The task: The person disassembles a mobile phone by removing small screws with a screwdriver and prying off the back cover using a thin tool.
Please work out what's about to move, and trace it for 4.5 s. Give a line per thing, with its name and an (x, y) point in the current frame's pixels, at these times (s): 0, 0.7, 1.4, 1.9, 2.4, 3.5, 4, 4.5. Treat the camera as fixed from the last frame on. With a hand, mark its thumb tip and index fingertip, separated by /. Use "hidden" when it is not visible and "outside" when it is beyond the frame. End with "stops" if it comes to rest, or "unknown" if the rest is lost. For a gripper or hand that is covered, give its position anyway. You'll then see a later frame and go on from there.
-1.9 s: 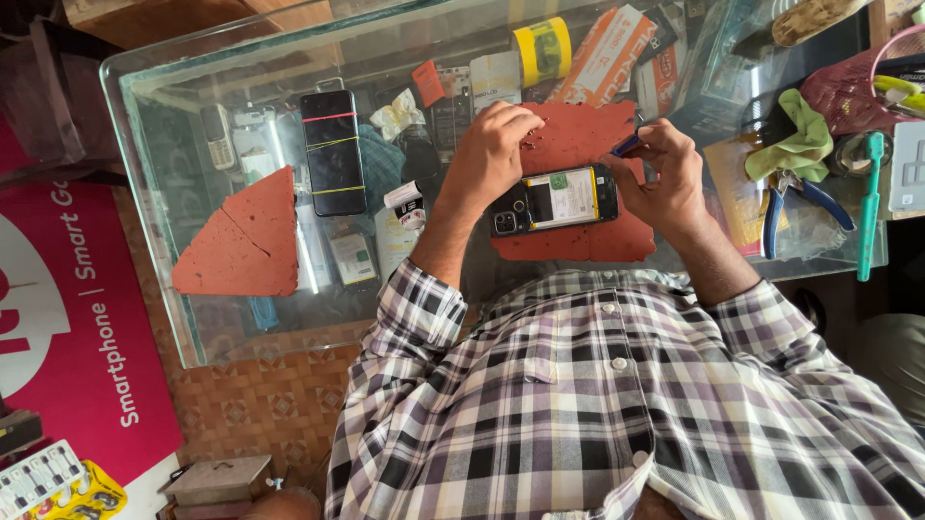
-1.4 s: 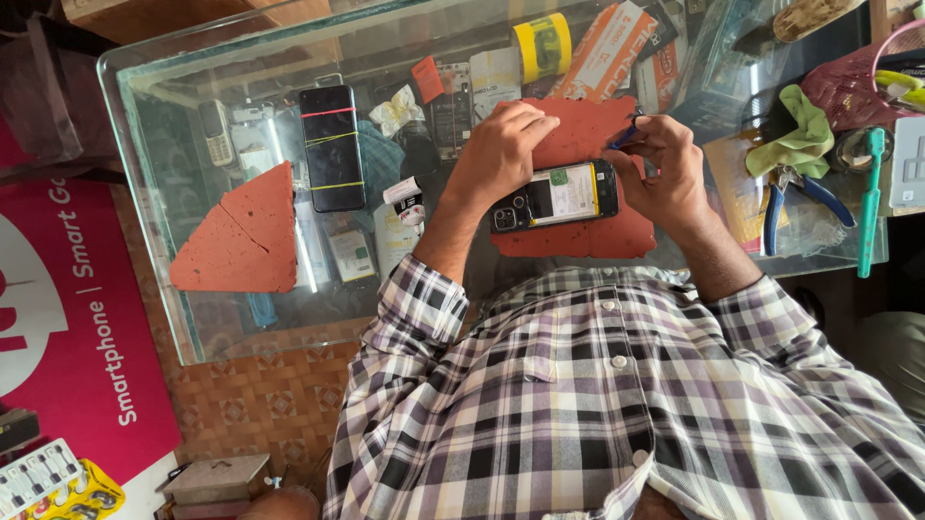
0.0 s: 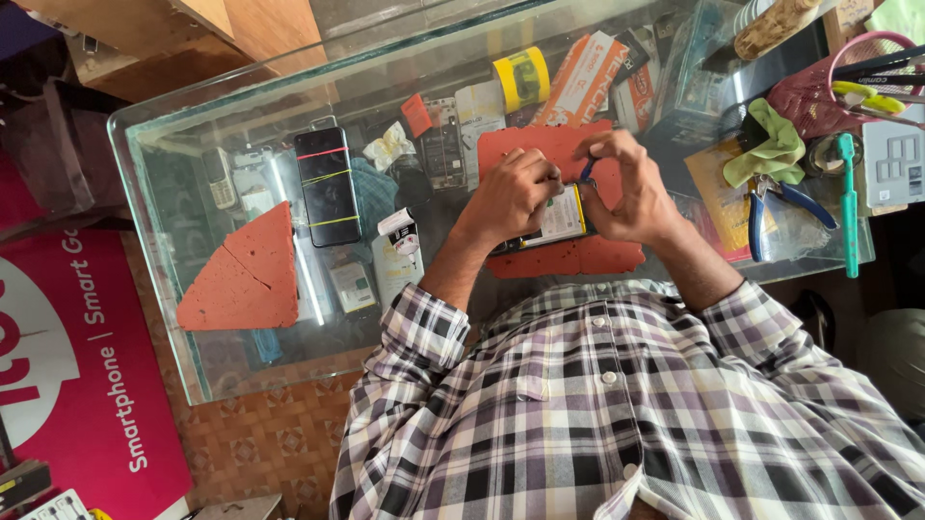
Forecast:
blue precision screwdriver: (588, 168) (597, 157) (595, 168) (609, 154) (636, 154) (608, 168) (596, 182) (602, 174)
left hand: (544, 194)/(554, 192) (543, 195)/(553, 192) (545, 196)/(551, 194) (589, 191)/(582, 175) (533, 179)/(530, 178) (553, 195)/(548, 190) stops
right hand: (587, 183)/(601, 149) (581, 171)/(608, 136) (594, 171)/(604, 142) (609, 162)/(636, 122) (627, 168)/(663, 109) (602, 176)/(631, 149) (597, 192)/(622, 165) (591, 177)/(611, 153)

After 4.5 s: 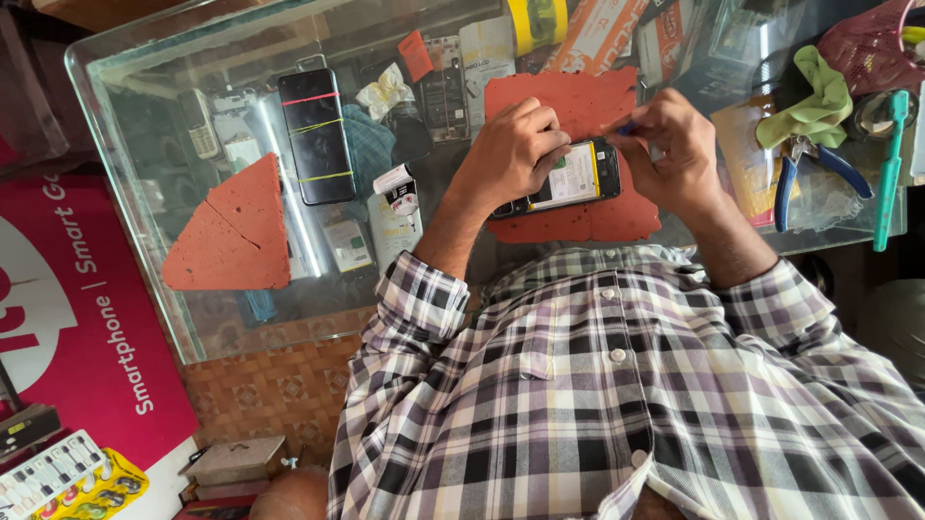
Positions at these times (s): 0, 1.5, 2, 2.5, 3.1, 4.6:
blue precision screwdriver: (626, 130) (633, 125) (651, 139) (641, 142) (645, 148) (633, 162)
left hand: (569, 150)/(562, 145) (589, 189)/(567, 138) (589, 216)/(580, 138) (591, 218)/(580, 137) (594, 219)/(581, 138) (520, 122)/(519, 92)
right hand: (613, 133)/(639, 106) (618, 131)/(648, 105) (643, 150)/(684, 121) (623, 149)/(663, 125) (624, 155)/(672, 132) (627, 173)/(653, 152)

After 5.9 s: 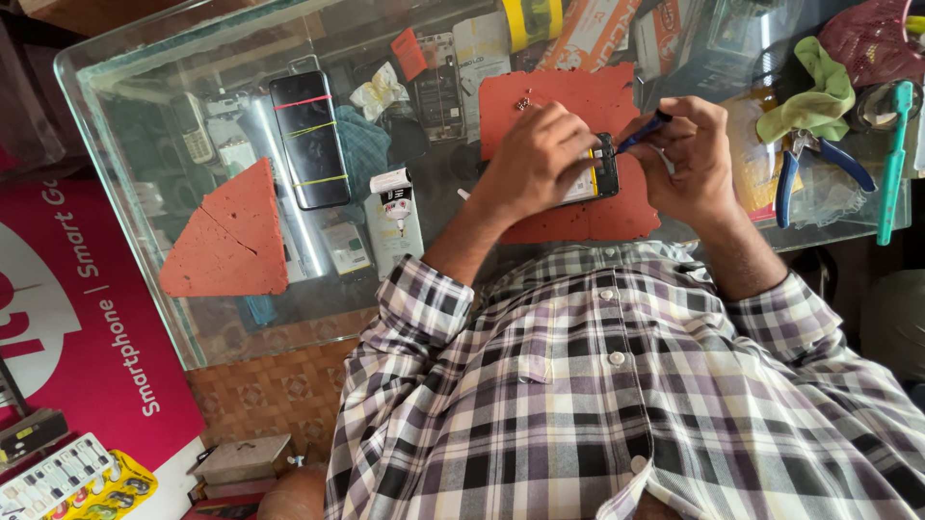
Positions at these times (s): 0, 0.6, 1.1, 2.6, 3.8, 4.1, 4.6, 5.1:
blue precision screwdriver: (640, 133) (659, 125) (636, 141) hidden (619, 140) (620, 139) (609, 157) (615, 145)
left hand: (602, 168)/(592, 144) (596, 141)/(577, 147) (534, 97)/(531, 83) (493, 99)/(506, 77) (559, 135)/(563, 129) (582, 156)/(574, 141) (590, 180)/(582, 157) (593, 169)/(584, 148)
right hand: (634, 144)/(670, 105) (649, 142)/(705, 101) (625, 156)/(665, 134) (605, 165)/(599, 165) (600, 150)/(637, 114) (600, 148)/(634, 113) (613, 158)/(625, 147) (600, 152)/(628, 123)

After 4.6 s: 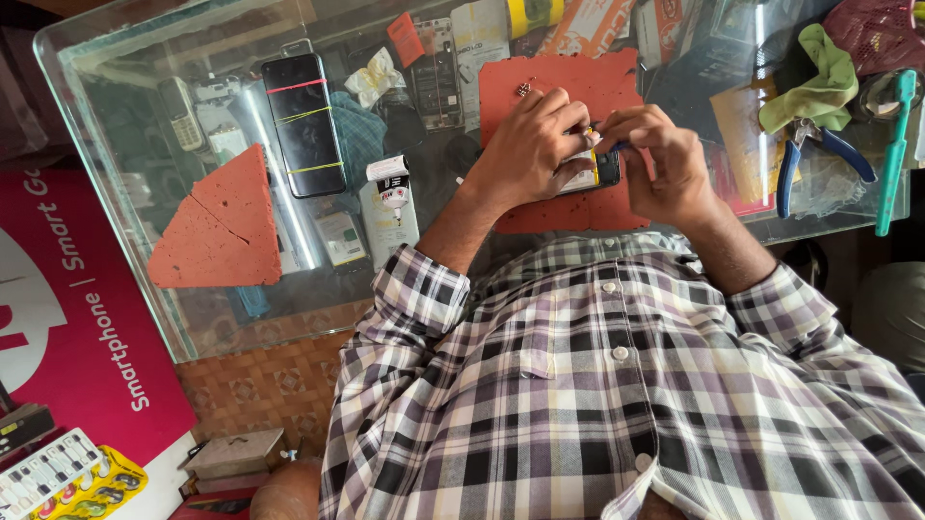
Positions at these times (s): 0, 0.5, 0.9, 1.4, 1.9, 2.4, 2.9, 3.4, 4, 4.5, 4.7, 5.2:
blue precision screwdriver: (616, 146) (621, 134) (650, 121) (676, 110) (680, 116) (673, 133) (632, 153) (656, 137) (651, 132) (557, 221) (557, 221) (556, 241)
left hand: (594, 170)/(587, 146) (597, 159)/(589, 137) (600, 156)/(593, 144) (592, 142)/(590, 140) (588, 141)/(585, 132) (529, 89)/(529, 80) (518, 85)/(521, 80) (515, 87)/(524, 81) (543, 121)/(556, 119) (607, 176)/(597, 153) (586, 157)/(599, 142) (585, 135)/(599, 136)
right hand: (619, 147)/(633, 135) (606, 141)/(636, 111) (645, 127)/(683, 93) (663, 122)/(716, 78) (666, 134)/(723, 82) (656, 149)/(715, 107) (616, 157)/(640, 132) (632, 147)/(682, 111) (625, 142)/(675, 102) (627, 166)/(613, 140) (630, 170)/(622, 150) (584, 239)/(561, 220)

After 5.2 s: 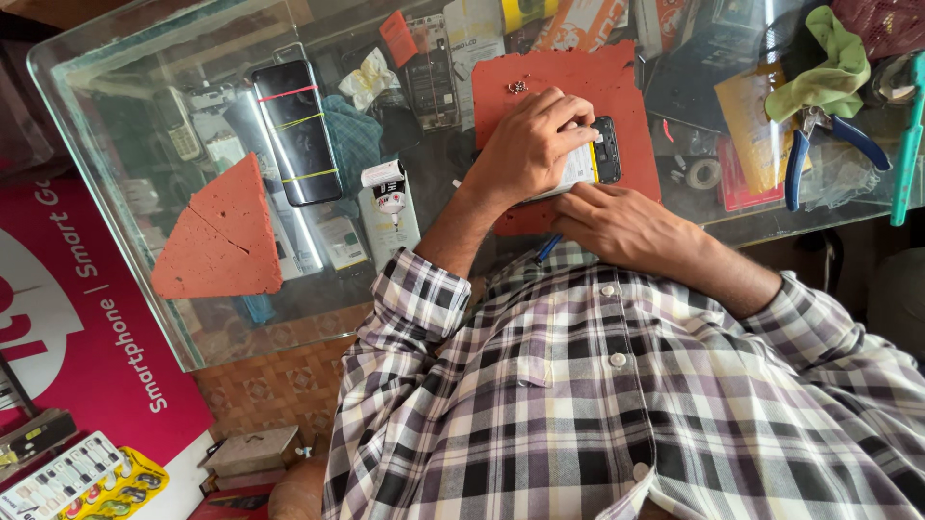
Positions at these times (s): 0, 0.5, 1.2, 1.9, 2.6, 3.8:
blue precision screwdriver: (551, 243) (654, 135) (657, 136) (643, 148) (643, 140) (678, 117)
left hand: (577, 134)/(591, 135) (586, 138)/(599, 135) (584, 144)/(599, 133) (588, 144)/(601, 133) (584, 147)/(595, 140) (596, 149)/(590, 143)
right hand: (580, 239)/(556, 221) (655, 140)/(697, 109) (647, 146)/(692, 126) (620, 155)/(676, 138) (618, 155)/(674, 126) (661, 127)/(734, 80)

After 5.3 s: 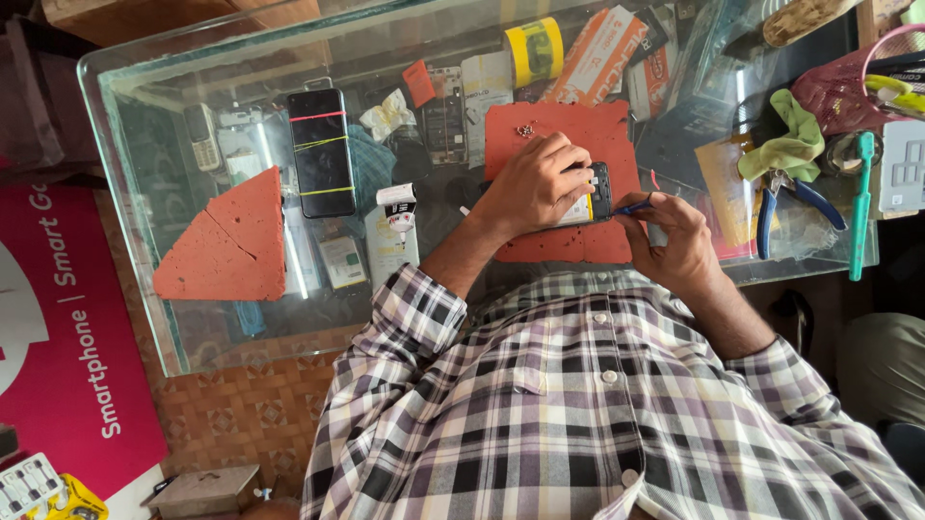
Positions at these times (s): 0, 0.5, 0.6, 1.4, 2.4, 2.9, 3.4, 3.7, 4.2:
blue precision screwdriver: (633, 208) (614, 218) (611, 217) (629, 196) (638, 193) (663, 182) (669, 178) (661, 182) (624, 206)
left hand: (592, 193)/(587, 179) (591, 191)/(586, 177) (590, 191)/(587, 177) (593, 191)/(586, 180) (595, 196)/(587, 178) (620, 225)/(613, 204) (536, 134)/(542, 121) (513, 143)/(532, 114) (586, 180)/(588, 170)
right hand: (625, 215)/(657, 190) (616, 219)/(625, 206) (621, 227)/(623, 211) (605, 204)/(644, 170) (610, 205)/(649, 163) (647, 194)/(699, 151) (649, 190)/(707, 150) (647, 194)/(701, 159) (614, 215)/(645, 185)

